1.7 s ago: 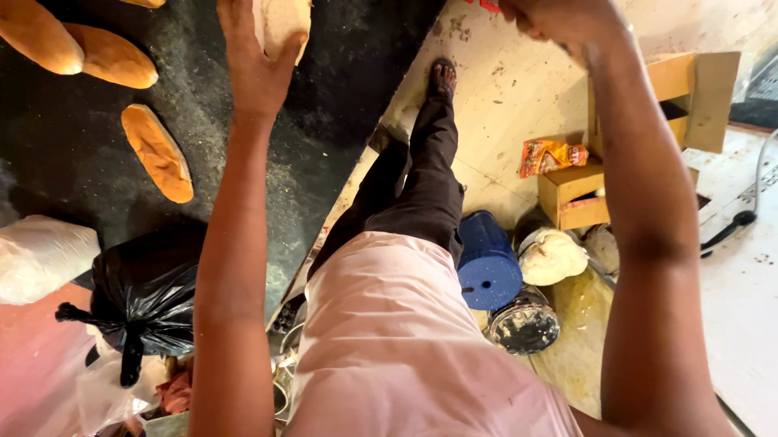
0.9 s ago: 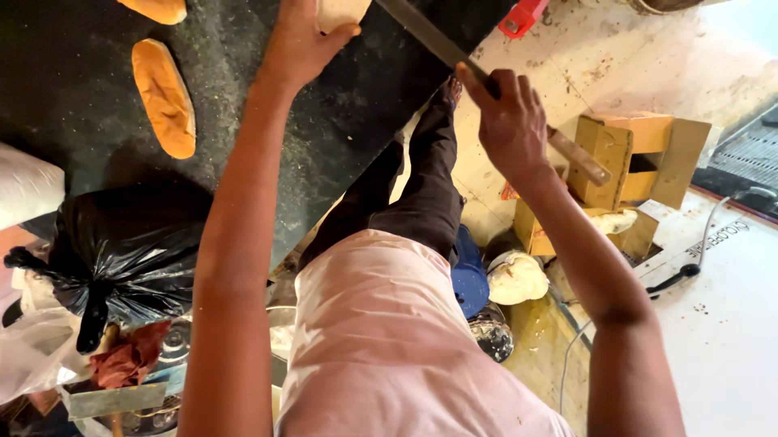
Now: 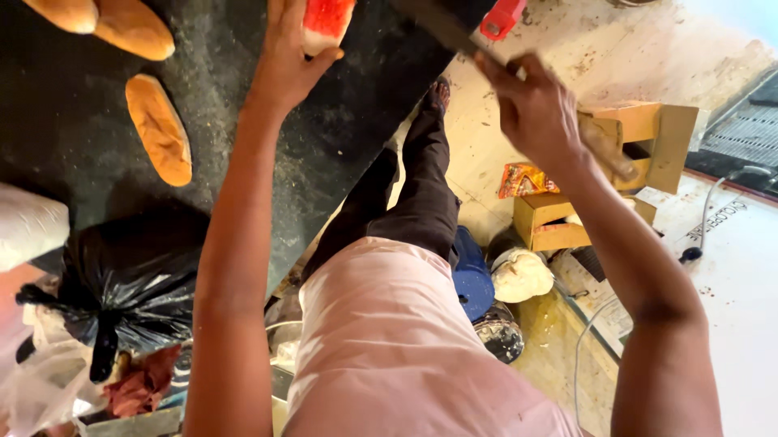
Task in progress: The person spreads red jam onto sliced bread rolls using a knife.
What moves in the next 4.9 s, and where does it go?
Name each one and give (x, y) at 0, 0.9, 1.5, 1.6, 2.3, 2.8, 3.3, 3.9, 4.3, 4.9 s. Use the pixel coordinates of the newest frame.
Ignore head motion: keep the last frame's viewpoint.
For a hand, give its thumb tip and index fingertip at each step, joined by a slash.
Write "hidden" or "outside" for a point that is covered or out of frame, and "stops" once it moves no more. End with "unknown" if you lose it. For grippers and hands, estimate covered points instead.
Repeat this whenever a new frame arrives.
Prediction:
long knife with wooden handle: (504, 75) (522, 31) (520, 44) (499, 62) (459, 80) (449, 108) (475, 29) (452, 72) (472, 38) (463, 118)
sliced bread roll: (326, 18) (323, 5) (325, 7) (326, 7) (322, 14) (322, 10) (318, 11) stops
left hand: (338, 53)/outside (336, 57)/outside (336, 56)/outside (336, 54)/outside (344, 79)/outside (290, 58)/outside (292, 60)/outside (297, 58)/outside (295, 62)/outside (276, 43)/outside
right hand: (510, 91)/(483, 57) (516, 4)/(505, 8) (523, 58)/(523, 24) (509, 88)/(506, 57) (468, 92)/(436, 72) (460, 129)/(431, 108) (486, 56)/(452, 32) (464, 89)/(447, 77) (471, 52)/(453, 26) (477, 133)/(456, 114)

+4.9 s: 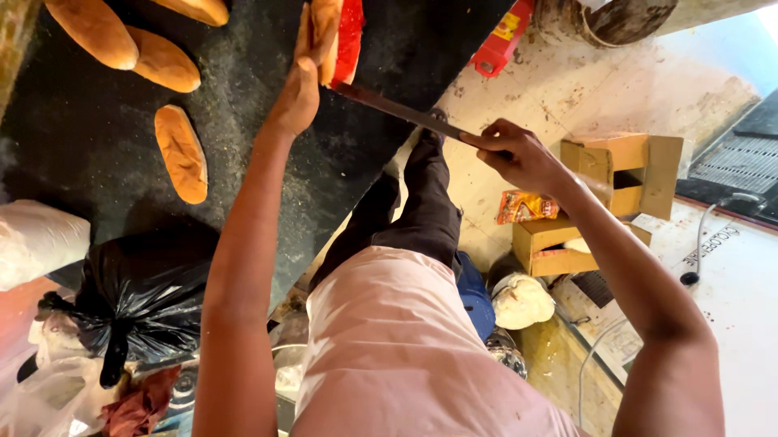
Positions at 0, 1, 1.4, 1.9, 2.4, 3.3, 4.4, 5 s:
long knife with wooden handle: (470, 138) (471, 121) (479, 89) (488, 118) (387, 43) (424, 131) (509, 47) (417, 93)
sliced bread roll: (338, 34) (301, 43) (297, 70) (302, 78) (315, 87) (240, 55) (270, 93) (288, 82)
left hand: (304, 64)/(323, 9) (272, 44)/(292, 21) (253, 56)/(298, 49) (247, 53)/(312, 43) (261, 42)/(326, 47) (169, 28)/(247, 17) (214, 75)/(269, 62) (212, 48)/(310, 29)
right hand: (483, 153)/(464, 135) (477, 135)/(478, 103) (485, 126)/(480, 88) (485, 141)/(489, 108) (406, 72)/(382, 36) (447, 145)/(420, 125) (509, 53)/(505, 17) (444, 121)/(421, 92)

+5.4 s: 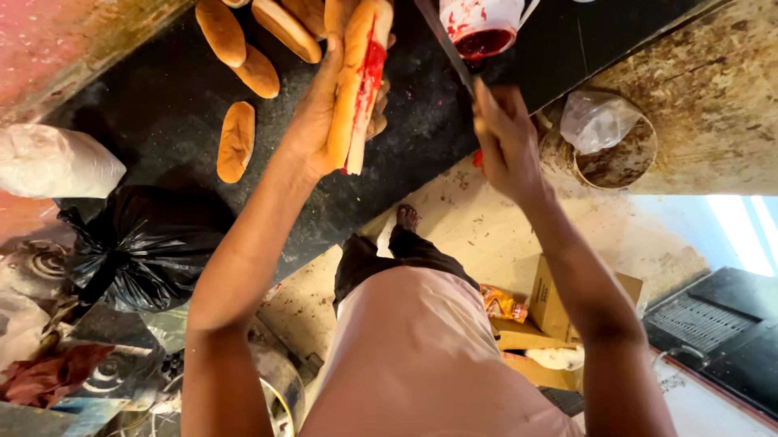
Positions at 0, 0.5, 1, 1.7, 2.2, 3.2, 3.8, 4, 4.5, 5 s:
long knife with wooden handle: (468, 83) (433, 153) (482, 114) (485, 173) (463, 159) (554, 173) (525, 158) (505, 179) (477, 172) (469, 135)
sliced bread roll: (361, 85) (340, 39) (334, 54) (339, 57) (348, 64) (357, 137) (367, 140) (388, 131) (396, 130) (385, 126)
left hand: (326, 40)/(389, 48) outside/(349, 18) (299, 12)/(349, 28) (299, 13)/(353, 32) (313, 29)/(358, 44) (336, 104)/(364, 113) (343, 105)/(380, 117) (367, 94)/(403, 108) (376, 87)/(417, 105) (372, 84)/(400, 101)
right hand: (479, 122)/(473, 89) (450, 168)/(430, 146) (488, 131)/(468, 114) (486, 174)/(470, 157) (458, 159)/(445, 150) (538, 139)/(537, 103) (524, 152)/(527, 127) (505, 181)/(508, 151) (487, 193)/(474, 173) (480, 156)/(460, 136)

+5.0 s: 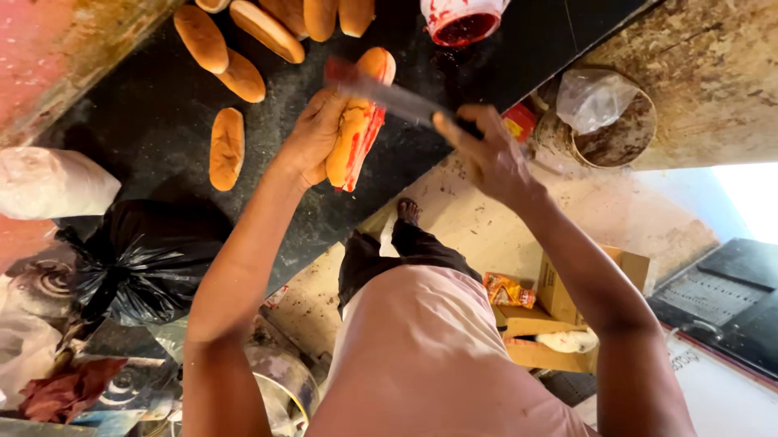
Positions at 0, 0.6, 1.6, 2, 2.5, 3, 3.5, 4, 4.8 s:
long knife with wooden handle: (450, 121) (445, 93) (383, 167) (387, 89) (392, 94) (352, 134) (468, 156) (522, 158) (519, 131)
sliced bread roll: (361, 119) (338, 125) (299, 82) (291, 87) (259, 87) (190, 66) (149, 123) (141, 122) (141, 122)
sliced bread roll: (226, 149) (226, 149) (226, 149) (226, 149) (226, 149) (226, 149) (226, 149) (257, 140) (415, 121)
left hand: (342, 77)/(374, 91) (317, 78)/(362, 99) (247, 45)/(292, 37) (228, 44)/(279, 40) (200, 45)/(249, 42) (118, 39)/(176, 41) (138, 86)/(117, 96) (274, 144)/(238, 107) (406, 121)/(402, 86)
right hand: (463, 142)/(440, 123) (453, 117)/(439, 94) (399, 171)/(370, 163) (411, 116)/(377, 97) (405, 118)/(376, 98) (372, 149)/(343, 133) (477, 181)/(474, 144) (524, 165)/(532, 133) (522, 131)/(527, 105)

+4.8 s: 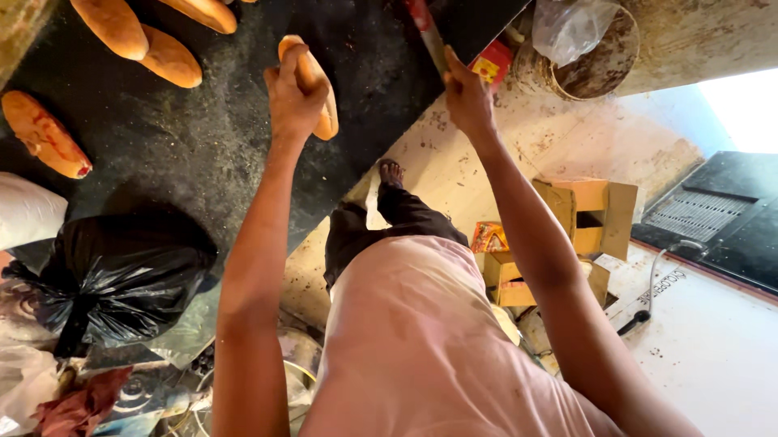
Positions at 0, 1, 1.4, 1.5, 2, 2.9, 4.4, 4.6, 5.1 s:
long knife with wooden handle: (447, 75) (403, 141) (408, 142) (410, 141) (458, 125) (470, 91) (444, 106) (433, 154) (478, 52)
sliced bread roll: (311, 87) (318, 87) (328, 80) (329, 76) (324, 77) (319, 79) (319, 50) stops
left hand: (320, 86)/(304, 46) (326, 91)/(302, 46) (323, 83)/(312, 56) (323, 80)/(311, 54) (321, 81)/(301, 46) (324, 82)/(299, 51) (321, 74)/(315, 34) (320, 72)/(311, 33) (326, 69)/(304, 31)
right hand: (451, 74)/(451, 44) (400, 137)/(388, 112) (406, 146)/(381, 107) (403, 155)/(376, 116) (466, 140)/(441, 117) (455, 70)/(450, 40) (428, 108)/(396, 93) (420, 152)/(390, 136) (477, 47)/(465, 11)

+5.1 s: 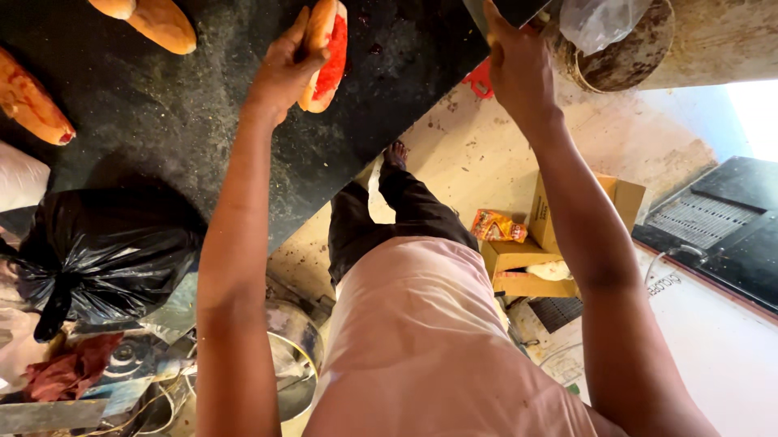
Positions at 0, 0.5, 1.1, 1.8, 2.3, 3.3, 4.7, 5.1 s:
long knife with wooden handle: (498, 49) (504, 88) (420, 112) (426, 138) (491, 96) (494, 64) (457, 79) (427, 141)
left hand: (329, 54)/(306, 8) (327, 51)/(314, 3) (316, 39)/(310, 2) (319, 43)/(313, 5) (321, 48)/(302, 9) stops
right hand: (497, 42)/(489, 1) (493, 57)/(486, 23) (418, 127)/(389, 94) (418, 142)/(403, 128) (494, 106)/(482, 89) (495, 53)/(489, 15) (438, 84)/(412, 64) (433, 152)/(416, 128)

